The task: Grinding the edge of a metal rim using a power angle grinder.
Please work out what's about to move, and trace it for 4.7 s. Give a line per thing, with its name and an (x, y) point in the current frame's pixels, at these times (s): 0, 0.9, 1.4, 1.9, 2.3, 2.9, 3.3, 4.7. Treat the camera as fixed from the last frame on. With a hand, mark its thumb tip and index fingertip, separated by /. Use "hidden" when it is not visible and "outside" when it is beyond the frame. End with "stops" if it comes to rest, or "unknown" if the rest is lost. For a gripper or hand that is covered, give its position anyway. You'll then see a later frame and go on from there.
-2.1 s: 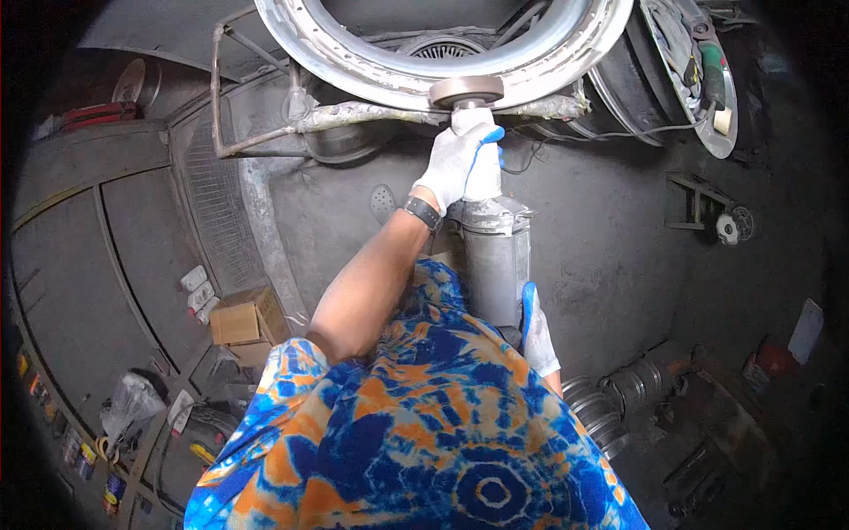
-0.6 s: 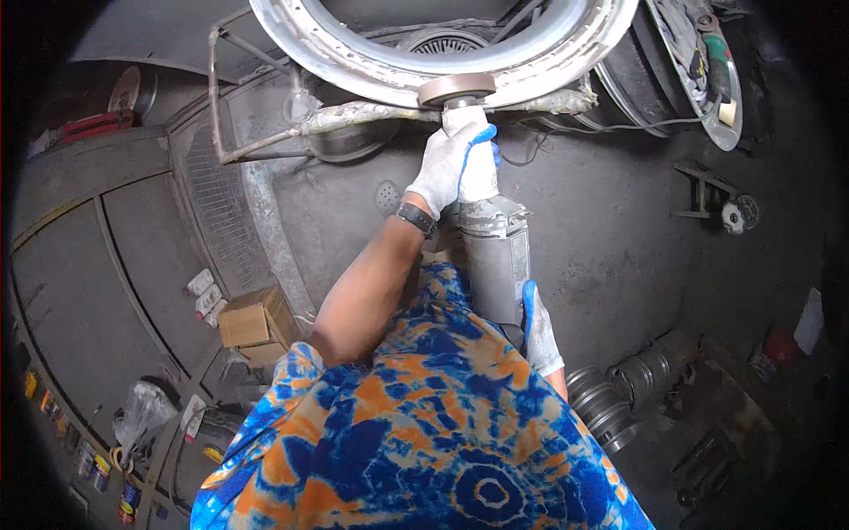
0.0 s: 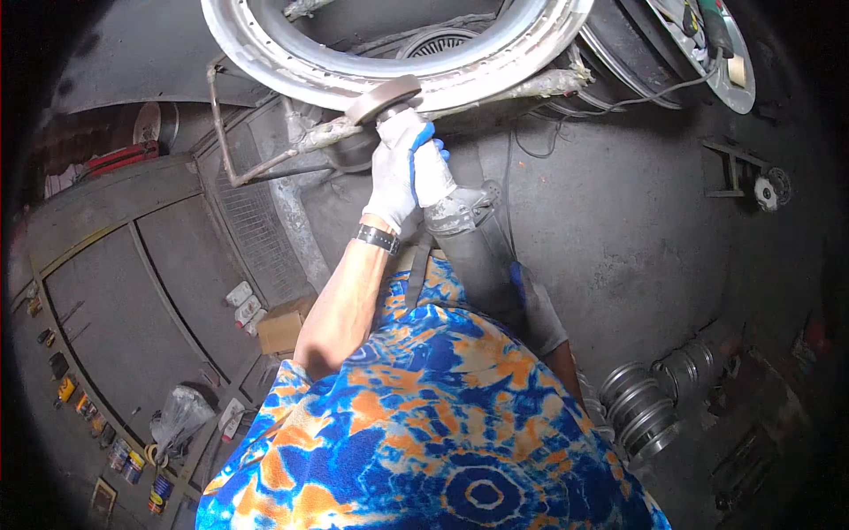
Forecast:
grey power grinder with abrasive wheel: (454, 212) (532, 196) (507, 215) (469, 216) (507, 211) (490, 220) (458, 214) (465, 212)
left hand: (425, 125)/(427, 127) (517, 116)/(512, 119) (495, 133)/(493, 132) (450, 135)/(446, 135) (495, 131)/(486, 131) (480, 140)/(465, 137) (446, 139)/(435, 136) (450, 140)/(444, 141)
right hand: (515, 275)/(505, 266) (588, 253)/(563, 255) (557, 274)/(530, 273) (523, 266)/(495, 271) (553, 261)/(519, 264) (536, 266)/(502, 271) (508, 255)/(474, 263) (518, 256)/(484, 264)

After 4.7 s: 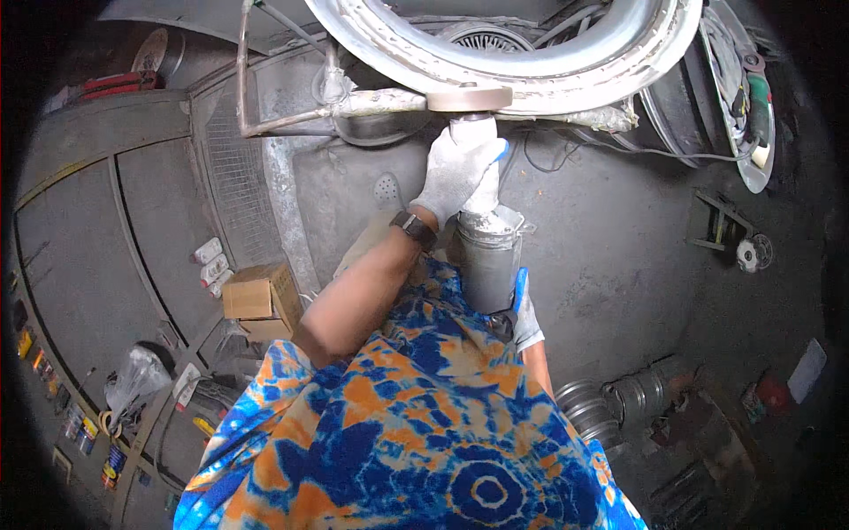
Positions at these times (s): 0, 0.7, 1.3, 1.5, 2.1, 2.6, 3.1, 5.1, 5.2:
grey power grinder with abrasive wheel: (487, 217) (516, 235) (501, 226) (546, 231) (566, 236) (546, 236) (547, 240) (556, 248) (557, 248)
left hand: (500, 145)/(490, 143) (537, 163)/(527, 157) (512, 162)/(509, 159) (563, 160)/(559, 160) (566, 160)/(559, 153) (542, 161)/(538, 157) (545, 162)/(539, 159) (557, 168)/(551, 163) (556, 168)/(550, 163)
right hand: (524, 270)/(486, 269) (542, 283)/(505, 280) (535, 278)/(500, 280) (572, 282)/(546, 280) (602, 282)/(579, 288) (587, 286)/(561, 290) (592, 289)/(554, 294) (589, 302)/(562, 307) (589, 301)/(562, 306)

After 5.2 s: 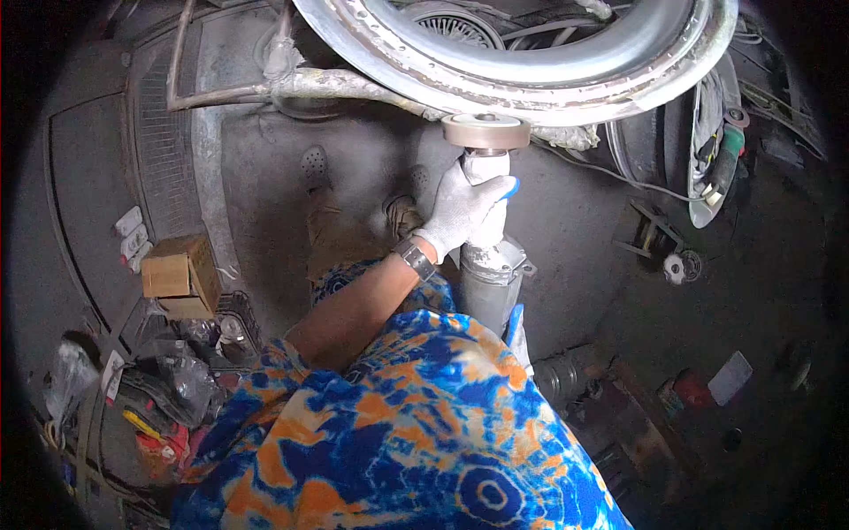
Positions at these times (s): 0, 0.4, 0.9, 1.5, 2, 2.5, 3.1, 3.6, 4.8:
grey power grinder with abrasive wheel: (490, 253) (498, 255) (488, 250) (483, 250) (481, 252) (479, 250) (470, 249) (473, 252) (480, 252)
left hand: (504, 179)/(499, 172) (511, 177)/(507, 174) (503, 177)/(498, 172) (497, 178)/(491, 170) (493, 176)/(487, 169) (493, 175)/(485, 165) (485, 172)/(478, 165) (493, 174)/(485, 168) (504, 180)/(497, 172)
right hand: (515, 304)/(486, 304) (525, 310)/(500, 309) (521, 305)/(496, 306) (517, 306)/(490, 306) (513, 305)/(486, 305) (509, 305)/(482, 307) (502, 306)/(478, 304) (502, 309)/(470, 311) (507, 306)/(481, 313)

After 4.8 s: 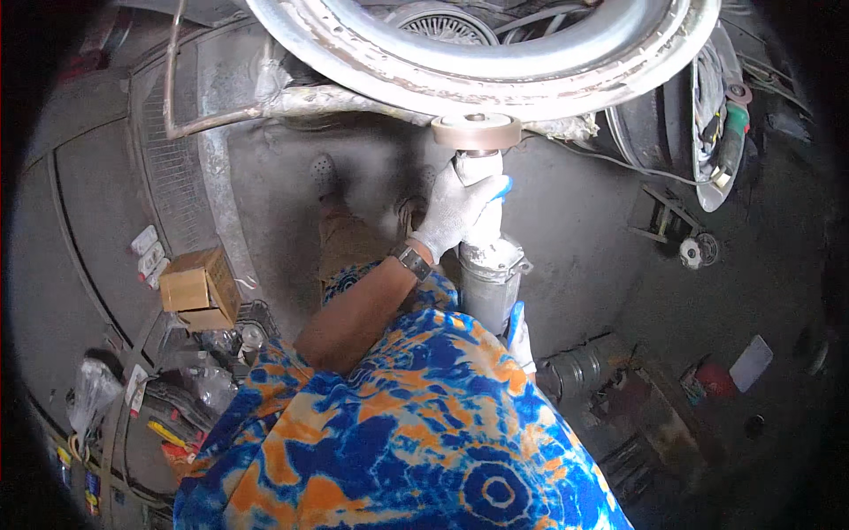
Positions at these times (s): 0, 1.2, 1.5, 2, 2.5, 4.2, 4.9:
grey power grinder with abrasive wheel: (488, 252) (490, 241) (496, 238) (421, 232) (433, 232) (461, 231) (443, 224)
left hand: (505, 180)/(498, 172) (515, 176)/(508, 167) (518, 173)/(512, 167) (432, 163)/(425, 156) (448, 162)/(444, 156) (485, 167)/(481, 163) (455, 158)/(448, 148)
right hand: (519, 304)/(494, 312) (514, 295)/(507, 285) (519, 292)/(511, 284) (455, 286)/(436, 280) (476, 278)/(454, 275) (486, 273)/(461, 272) (481, 265)/(456, 266)

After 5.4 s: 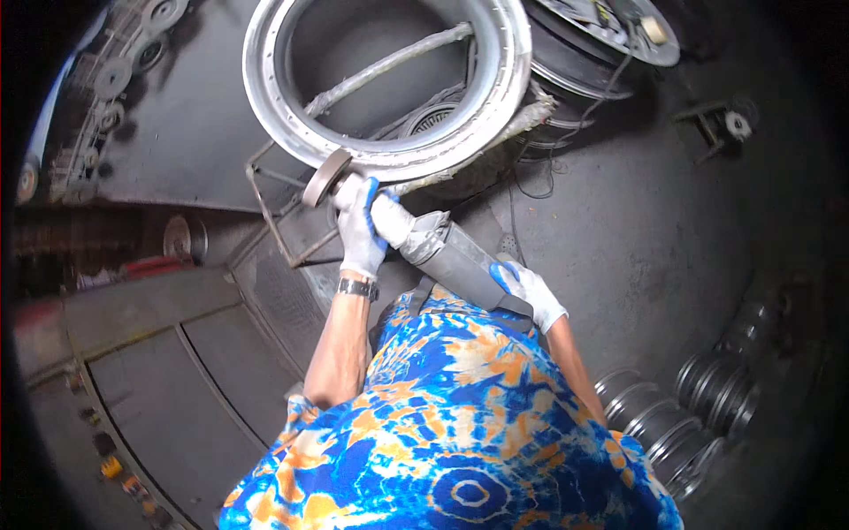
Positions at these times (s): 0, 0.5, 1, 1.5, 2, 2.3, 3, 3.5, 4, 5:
grey power grinder with abrasive wheel: (424, 241) (412, 250) (435, 244) (451, 249) (441, 246) (420, 257) (451, 245) (509, 231) (541, 223) (476, 251)
large silver metal rim: (387, 58) (387, 58) (387, 68) (392, 76) stops
left hand: (371, 182)/(375, 182) (337, 231)/(344, 223) (354, 261)/(350, 253) (377, 270)/(370, 259) (371, 261)/(360, 250) (358, 263)/(351, 244) (387, 205)/(392, 187) (479, 165)/(480, 166) (516, 152)/(514, 157) (451, 185)/(451, 186)
right hand: (495, 270)/(503, 266) (489, 229)/(495, 230) outside (489, 20)/(504, 22) (503, 43)/(515, 55) (536, 82)/(544, 85) (519, 255)/(518, 264) (573, 269)/(559, 279) (595, 261)/(578, 274) (533, 281)/(509, 299)

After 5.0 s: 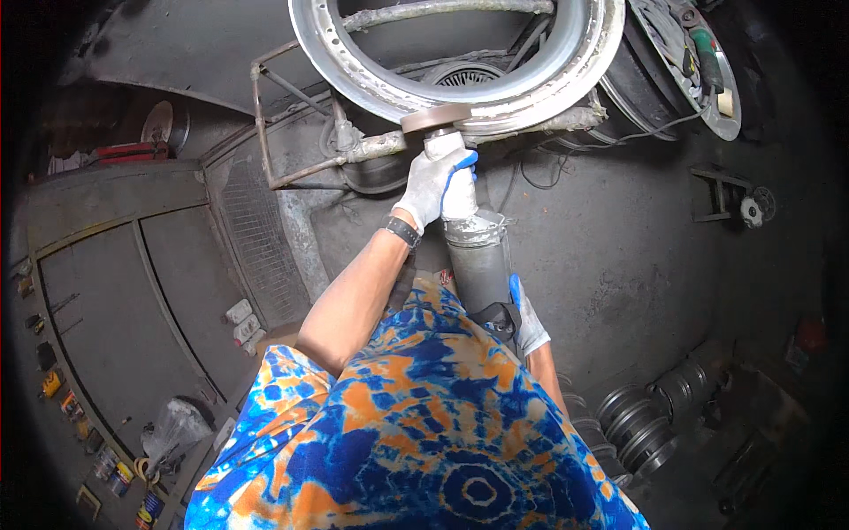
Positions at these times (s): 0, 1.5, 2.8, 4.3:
grey power grinder with abrasive wheel: (471, 228) (480, 230) (495, 238) (529, 232)
left hand: (471, 154)/(470, 155) (482, 156)/(478, 157) (504, 166)/(498, 166) (531, 164)/(527, 165)
right hand: (516, 275)/(485, 283) (518, 279)/(488, 285) (525, 286)/(497, 291) (566, 273)/(533, 283)

